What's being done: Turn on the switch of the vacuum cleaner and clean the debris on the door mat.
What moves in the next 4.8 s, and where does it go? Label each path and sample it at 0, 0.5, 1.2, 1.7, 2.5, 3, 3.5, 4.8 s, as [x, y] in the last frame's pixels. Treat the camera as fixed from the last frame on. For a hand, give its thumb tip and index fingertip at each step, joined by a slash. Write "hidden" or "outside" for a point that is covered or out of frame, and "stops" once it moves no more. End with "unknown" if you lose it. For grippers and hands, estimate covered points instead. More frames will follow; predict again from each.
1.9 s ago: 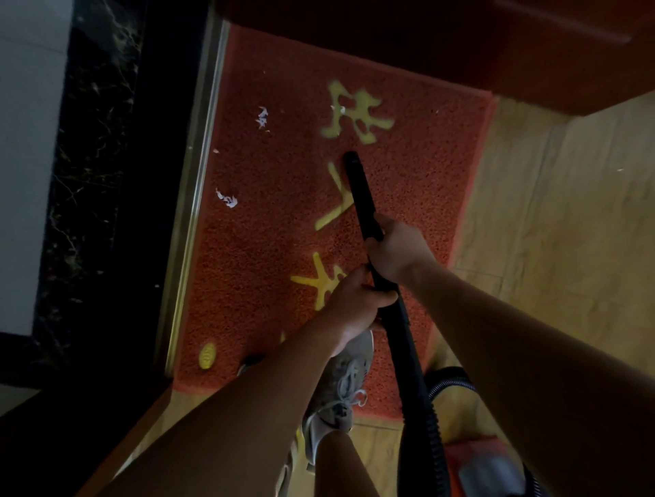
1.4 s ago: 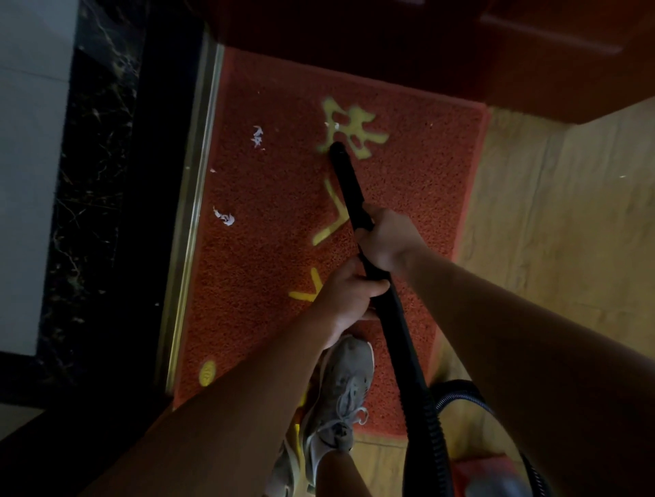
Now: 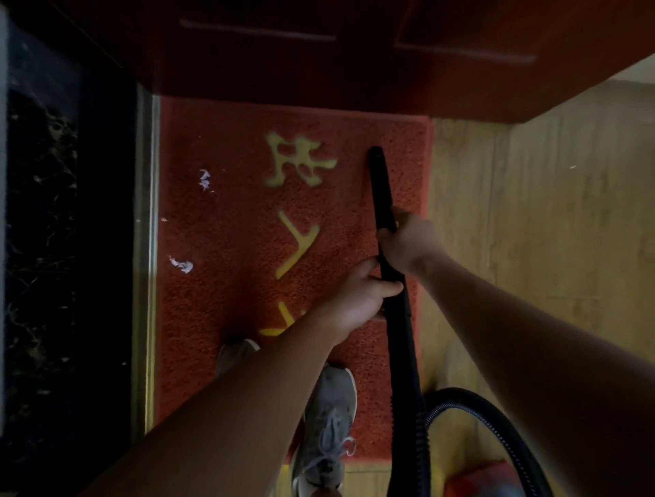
black vacuum wand with hose: [391, 268] [388, 269] [295, 248] [255, 240] [270, 277] [264, 287] [263, 260] [249, 233]
left hand: [399, 283]/[402, 267] [399, 284]/[395, 265] [303, 259]/[300, 240] [262, 249]/[258, 232] [282, 294]/[276, 272] [275, 303]/[271, 281] [271, 273]/[271, 253] [256, 242]/[257, 227]
right hand: [386, 227]/[385, 212] [380, 226]/[376, 209] [274, 212]/[270, 188] [229, 207]/[225, 187] [241, 247]/[238, 226] [235, 254]/[232, 225] [236, 226]/[233, 205] [221, 199]/[216, 184]

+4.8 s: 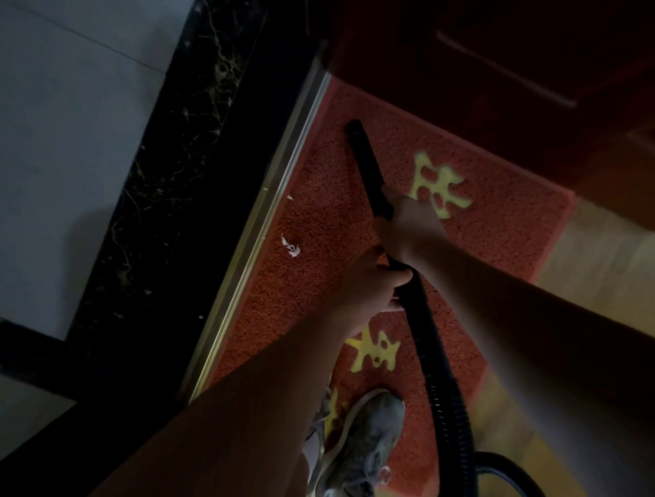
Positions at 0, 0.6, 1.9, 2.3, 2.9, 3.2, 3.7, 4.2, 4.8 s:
black vacuum wand with hose: [398, 256] [408, 268] [337, 337] [338, 365] [359, 396] [375, 403] [415, 422] outside outside
left hand: [411, 271]/[405, 252] [418, 285]/[415, 266] [357, 357]/[350, 330] [360, 392]/[352, 364] [384, 425]/[372, 390] [397, 433]/[391, 415] [438, 461]/[431, 427] outside outside
right hand: [382, 212]/[376, 194] [390, 220]/[385, 208] [306, 308]/[307, 271] [307, 341]/[306, 301] [328, 361]/[330, 339] [348, 364]/[349, 335] [403, 379]/[399, 356] [436, 454]/[450, 406] outside

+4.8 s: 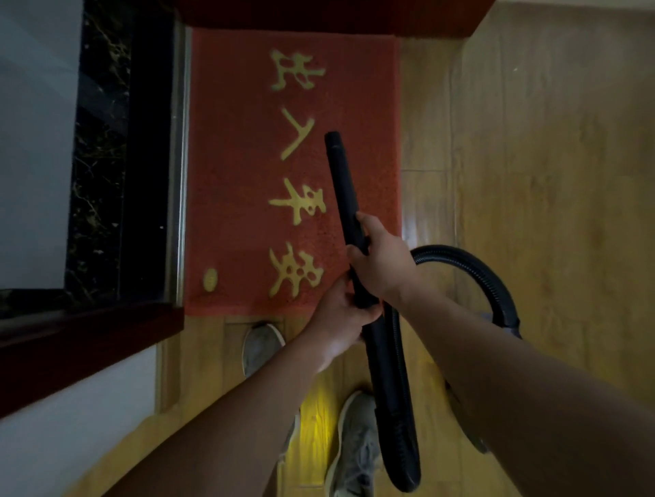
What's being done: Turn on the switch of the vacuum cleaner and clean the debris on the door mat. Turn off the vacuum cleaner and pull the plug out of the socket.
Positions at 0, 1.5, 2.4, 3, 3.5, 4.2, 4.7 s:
black vacuum wand with hose: [362, 273] outside [473, 473] [467, 467] [460, 470] [445, 476] [399, 487]
left hand: [384, 302]/[377, 273] outside outside/[469, 472] outside/[459, 463] outside/[454, 470] outside/[440, 483] outside
right hand: [351, 244]/[358, 208] outside/[492, 455] outside/[547, 462] [534, 486]/[535, 444] outside/[537, 485] outside outside/[421, 463]

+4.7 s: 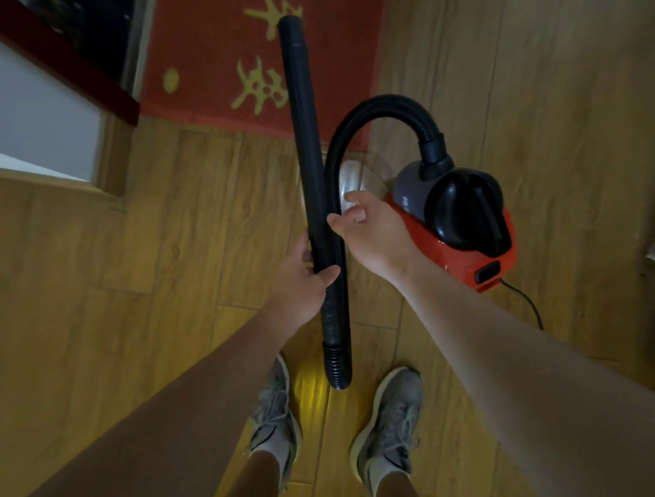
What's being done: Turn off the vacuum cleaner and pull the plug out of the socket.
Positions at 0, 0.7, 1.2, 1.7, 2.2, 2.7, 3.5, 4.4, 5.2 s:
black vacuum wand with hose: [314, 200] [250, 212] [255, 228] [243, 221] [223, 221] [193, 216] stops
left hand: [337, 266]/[331, 229] [282, 260]/[266, 246] [271, 269]/[267, 261] [263, 259]/[251, 244] [266, 251]/[234, 234] [258, 251]/[204, 230] [202, 199]/[183, 163] unknown
right hand: [332, 211]/[344, 194] [246, 213]/[257, 187] [245, 227]/[259, 214] [231, 222]/[248, 206] [228, 216]/[250, 195] [227, 201]/[253, 175] [283, 137]/[301, 121] unknown

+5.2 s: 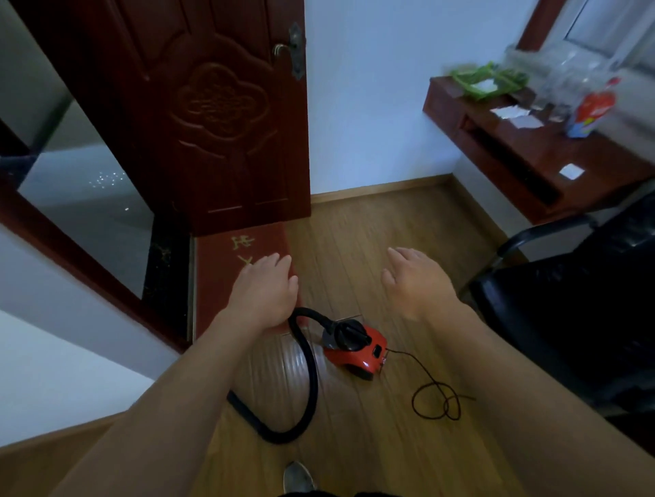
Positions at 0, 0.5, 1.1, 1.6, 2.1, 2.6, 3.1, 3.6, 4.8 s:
left hand: [294, 272]/[286, 253] [410, 279]/[401, 245] [517, 298]/[520, 263] outside outside outside outside outside outside
right hand: [385, 266]/[389, 254] [537, 298]/[536, 278] outside outside outside outside outside outside outside

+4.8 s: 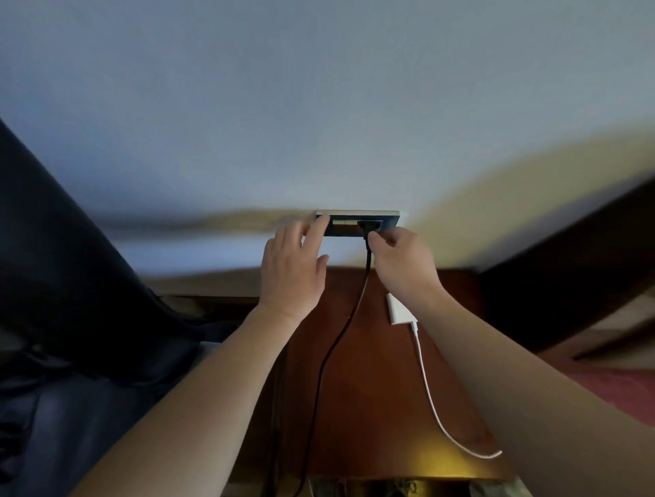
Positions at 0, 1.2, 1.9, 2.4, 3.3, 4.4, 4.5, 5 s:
black power plug with cord: [369, 227] [369, 230] [375, 265] [369, 259] [359, 225] [314, 187] [282, 184] hidden
left hand: [322, 259]/[321, 218] [327, 233]/[325, 214] [328, 236]/[326, 212] [326, 262]/[310, 217] [309, 316]/[304, 276] [248, 438]/[262, 442] [225, 459]/[243, 466] outside
right hand: [375, 230]/[368, 242] [371, 230]/[362, 242] [376, 270]/[364, 279] [368, 264]/[359, 269] [356, 234]/[344, 248] [296, 229]/[285, 234] [259, 238]/[245, 238] unknown

